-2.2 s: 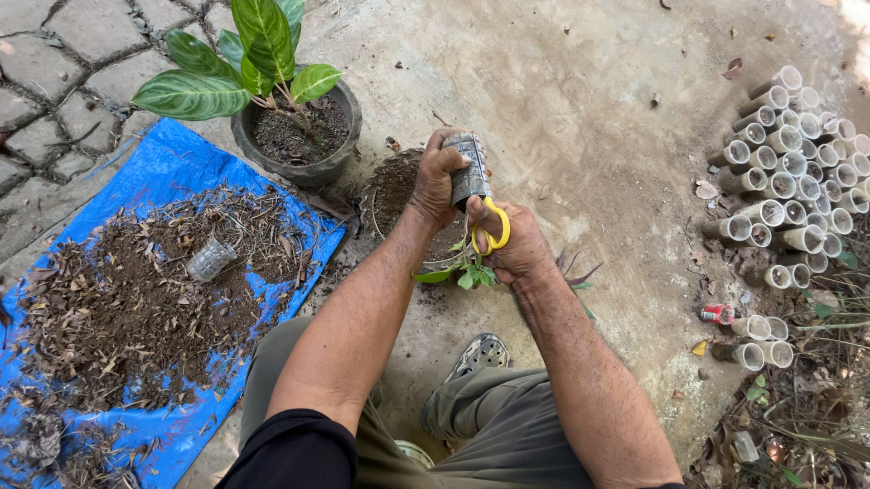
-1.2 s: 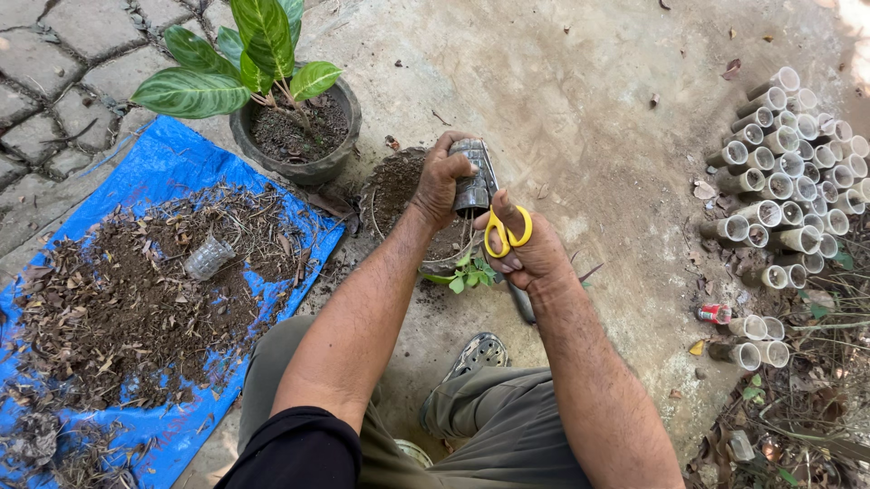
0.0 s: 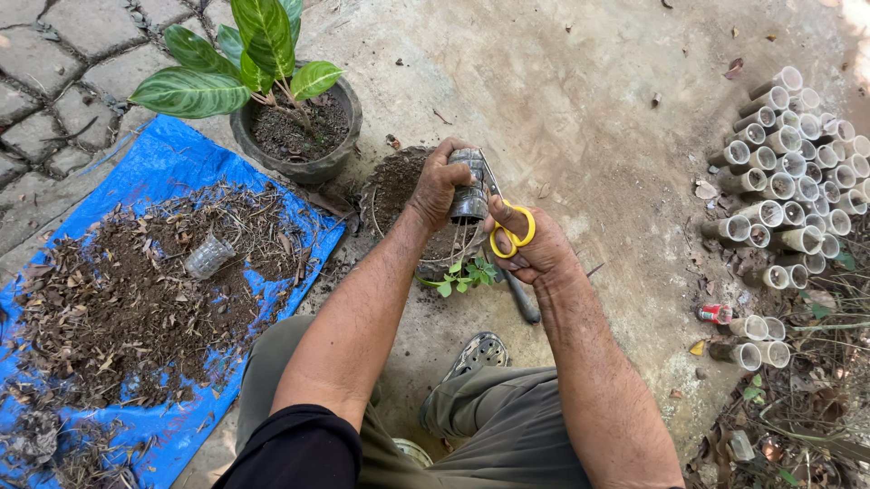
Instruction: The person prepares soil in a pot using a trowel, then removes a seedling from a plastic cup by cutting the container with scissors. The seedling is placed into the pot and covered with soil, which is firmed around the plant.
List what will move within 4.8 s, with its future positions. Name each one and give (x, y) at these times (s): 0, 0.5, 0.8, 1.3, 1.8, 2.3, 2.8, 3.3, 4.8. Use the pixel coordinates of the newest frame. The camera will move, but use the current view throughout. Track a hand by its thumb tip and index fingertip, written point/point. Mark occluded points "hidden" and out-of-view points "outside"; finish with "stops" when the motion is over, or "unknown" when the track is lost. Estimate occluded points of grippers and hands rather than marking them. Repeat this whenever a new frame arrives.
yellow-handled scissors: (503, 208) (544, 196) (528, 180) (509, 215) (514, 225) (504, 221) (486, 221) (493, 214) (498, 200)
clear plastic seedling cup: (468, 185) (464, 176) (483, 171) (486, 194) (458, 148) (458, 145) (458, 145) (463, 150) (472, 167)
small green seedling with root ball: (461, 257) (468, 247) (487, 246) (489, 258) (479, 227) (475, 223) (469, 224) (471, 227) (473, 250)
left hand: (466, 176)/(475, 150) (461, 148)/(459, 136) (476, 141)/(480, 137) (497, 168)/(502, 175) (450, 120)/(471, 124) (448, 121)/(470, 120) (448, 130)/(474, 121) (454, 138)/(471, 120) (467, 156)/(477, 132)
right hand: (495, 199)/(489, 228) (513, 220)/(517, 209) (500, 202)/(504, 187) (508, 192)/(510, 183) (506, 227)/(494, 241) (503, 217)/(483, 240) (469, 222)/(469, 241) (480, 209)/(474, 236) (497, 190)/(486, 205)

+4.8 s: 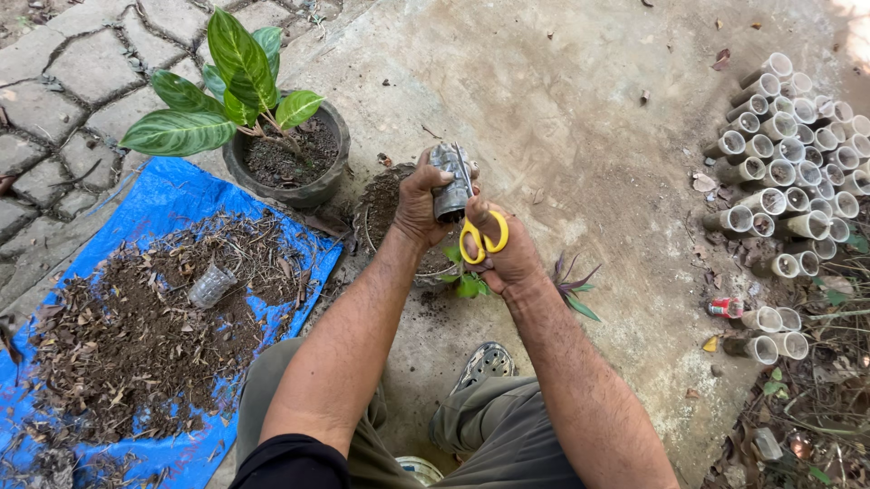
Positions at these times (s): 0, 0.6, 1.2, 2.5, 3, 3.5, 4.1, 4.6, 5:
yellow-handled scissors: (476, 213) (480, 208) (486, 217) (555, 246) (522, 308) (524, 255) stops
clear plastic seedling cup: (450, 183) (453, 193) (452, 202) (424, 226) (426, 239) (435, 242) (443, 229) (451, 221) (448, 201)
small green seedling with root ball: (458, 264) (462, 268) (458, 272) (421, 286) (434, 273) (450, 271) (454, 271) (451, 282) (448, 287)
left hand: (444, 173)/(453, 149) (449, 187)/(458, 164) (448, 197)/(458, 173) (426, 215)/(431, 204) (422, 221)/(432, 228) (431, 224)/(441, 231) (427, 216)/(448, 227) (426, 210)/(459, 227) (422, 214)/(446, 235)
right hand: (473, 204)/(466, 219) (483, 191)/(476, 220) (479, 204)/(478, 225) (544, 256)/(554, 260) (510, 312)/(534, 308) (493, 279)/(500, 269) (450, 223)/(451, 216) (462, 198)/(460, 203) (457, 184)/(455, 189)

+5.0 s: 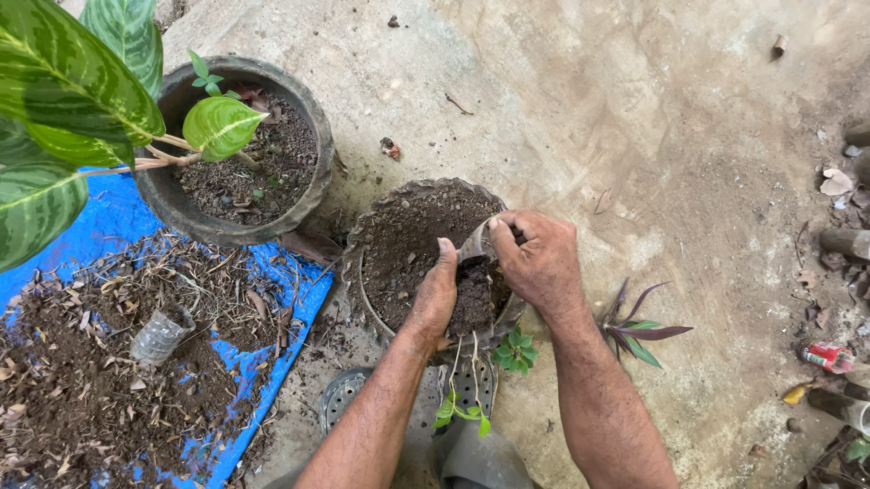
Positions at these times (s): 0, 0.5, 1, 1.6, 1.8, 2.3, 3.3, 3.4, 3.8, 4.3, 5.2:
clear plastic seedling cup: (480, 247) (451, 246) (458, 242) (448, 265) (449, 265) (439, 267) (427, 270) (426, 271) (421, 258) (419, 250) (392, 164)
small green seedling with root ball: (466, 356) (456, 338) (462, 343) (483, 331) (487, 333) (477, 337) (468, 338) (465, 337) (458, 334) (441, 324) (438, 323)
left hand: (440, 244)/(474, 256) (412, 234)/(442, 244) (424, 229)/(427, 245) (462, 254)/(445, 213) (473, 246)/(451, 211) (473, 257)/(451, 214) (472, 262)/(433, 220) (474, 268)/(435, 219) (459, 260)/(428, 210) (440, 270)/(418, 219) (424, 186)/(368, 129)
right hand: (498, 222)/(495, 223) (468, 240)/(467, 246) (453, 250)/(440, 268) (470, 239)/(446, 244) (475, 244)/(450, 246) (468, 248)/(445, 252) (456, 252)/(431, 255) (456, 252)/(431, 255) (450, 263)/(433, 267) (449, 272)/(435, 273) (456, 282)/(445, 271)

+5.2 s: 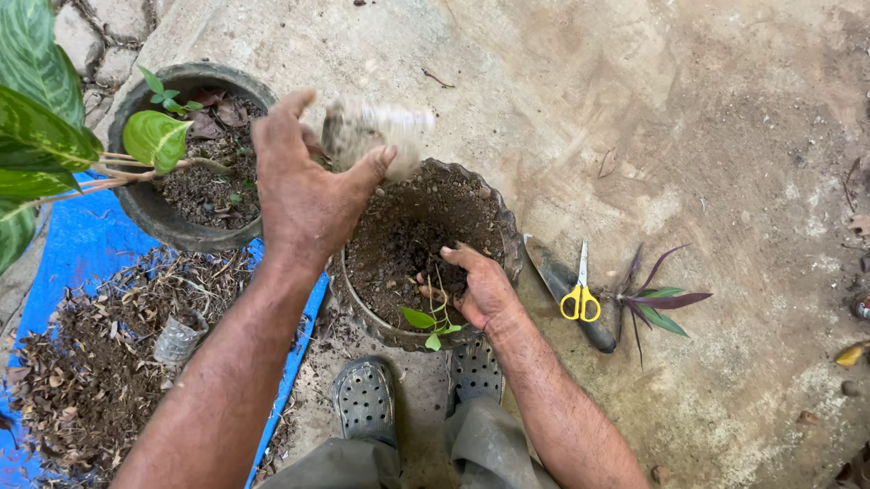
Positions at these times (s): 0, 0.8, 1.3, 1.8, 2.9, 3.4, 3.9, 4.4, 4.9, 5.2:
clear plastic seedling cup: (372, 137) (404, 87) stops
small green seedling with root ball: (435, 295) (437, 298) (397, 268) (396, 268) (394, 263) (399, 247) (363, 261) (393, 247) (323, 252) (299, 269)
left hand: (378, 157)/(310, 105) (425, 314)/(446, 276) (412, 262)/(416, 243) (411, 268)/(417, 249) (410, 271)/(414, 255) (412, 259)/(413, 241) (380, 273)/(379, 250) (405, 267)/(398, 234) (342, 267)/(329, 249) (320, 283)/(306, 262)
right hand: (446, 253)/(441, 242) (459, 238)/(441, 242) (455, 244)/(446, 234) (449, 251)/(452, 231) (593, 306)/(611, 295) (579, 279)/(591, 262) (437, 342)/(427, 312) (423, 377)/(401, 342) (433, 348)/(417, 314) (444, 354)/(429, 314)

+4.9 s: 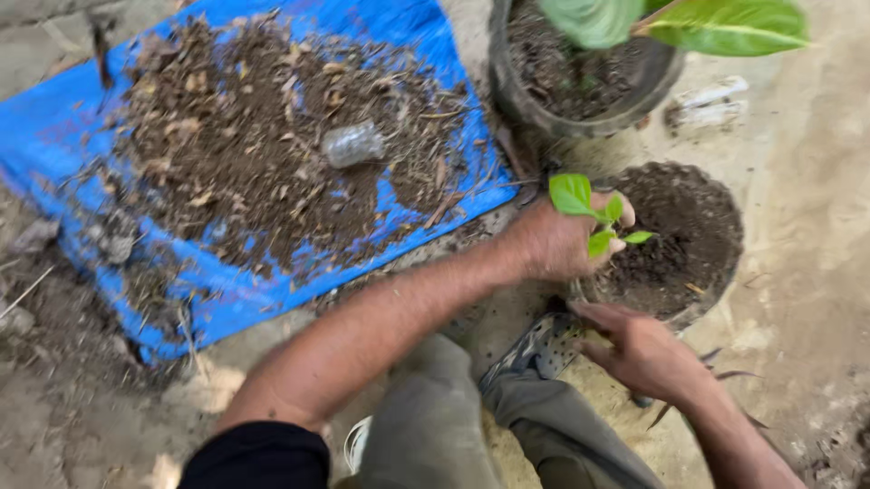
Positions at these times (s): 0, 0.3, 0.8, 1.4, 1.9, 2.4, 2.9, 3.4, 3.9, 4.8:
small green seedling with root ball: (608, 225) (592, 227) (584, 258) (631, 267) (637, 246) (624, 247) (659, 254) (666, 255) (633, 265) (632, 276)
dark metal hand trowel: (639, 395) (639, 395) (639, 395) (629, 359) (656, 449) (742, 369) (656, 347) (699, 341) (689, 372) (695, 381)
left hand: (616, 254)/(619, 229) (603, 257)/(609, 229) (612, 279)/(611, 256) (640, 287)/(644, 267) (643, 270)/(649, 253) (633, 264)/(645, 247) (661, 277)/(678, 260) (661, 274)/(678, 260) (627, 277)/(640, 263) (602, 281)/(623, 274)
right hand: (584, 356)/(577, 313) (584, 364)/(579, 318) (719, 361)/(735, 323) (610, 396)/(624, 388) outside/(638, 485) (754, 440)/(749, 399) (671, 420)/(666, 364) (708, 409)/(696, 359) (696, 463)/(692, 390) (710, 462)/(697, 397)

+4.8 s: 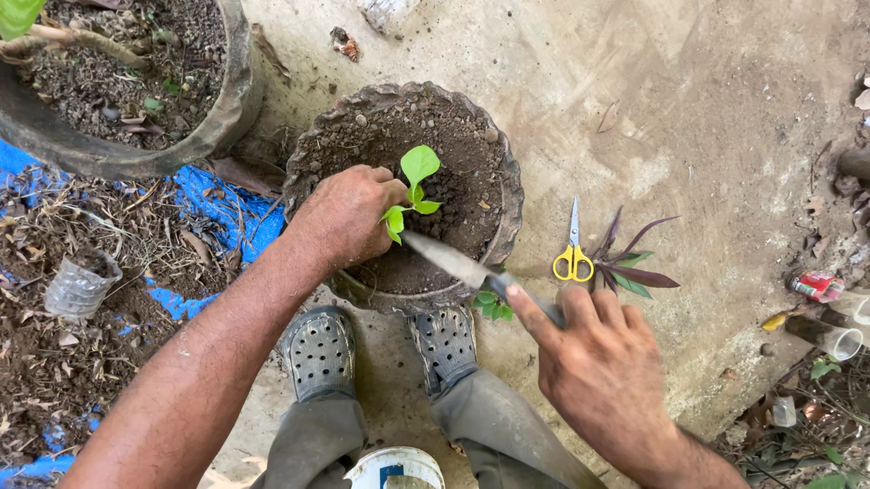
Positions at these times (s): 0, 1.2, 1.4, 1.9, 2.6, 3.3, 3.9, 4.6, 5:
small green seedling with root ball: (409, 202) (403, 213) (400, 213) (402, 213) (412, 213) (416, 217) (426, 224) (432, 209) (432, 203)
dark metal hand trowel: (483, 277) (503, 235) (494, 235) (506, 250) (522, 248) (527, 217) stops
left hand: (382, 229)/(401, 206) (382, 234)/(389, 207) (376, 233)/(388, 203) (383, 236)/(370, 215) (394, 229)/(394, 200) (382, 225)/(398, 194) (395, 218)/(404, 199) (394, 213)/(407, 198) (389, 225)/(395, 188)
right hand: (551, 339)/(508, 284) (555, 285)/(529, 244) (558, 282)/(531, 247) (560, 317)/(548, 268) (572, 323)/(576, 276) (535, 268)/(541, 255) (431, 222)/(419, 208) (426, 225)/(420, 204) (431, 230)/(439, 215)

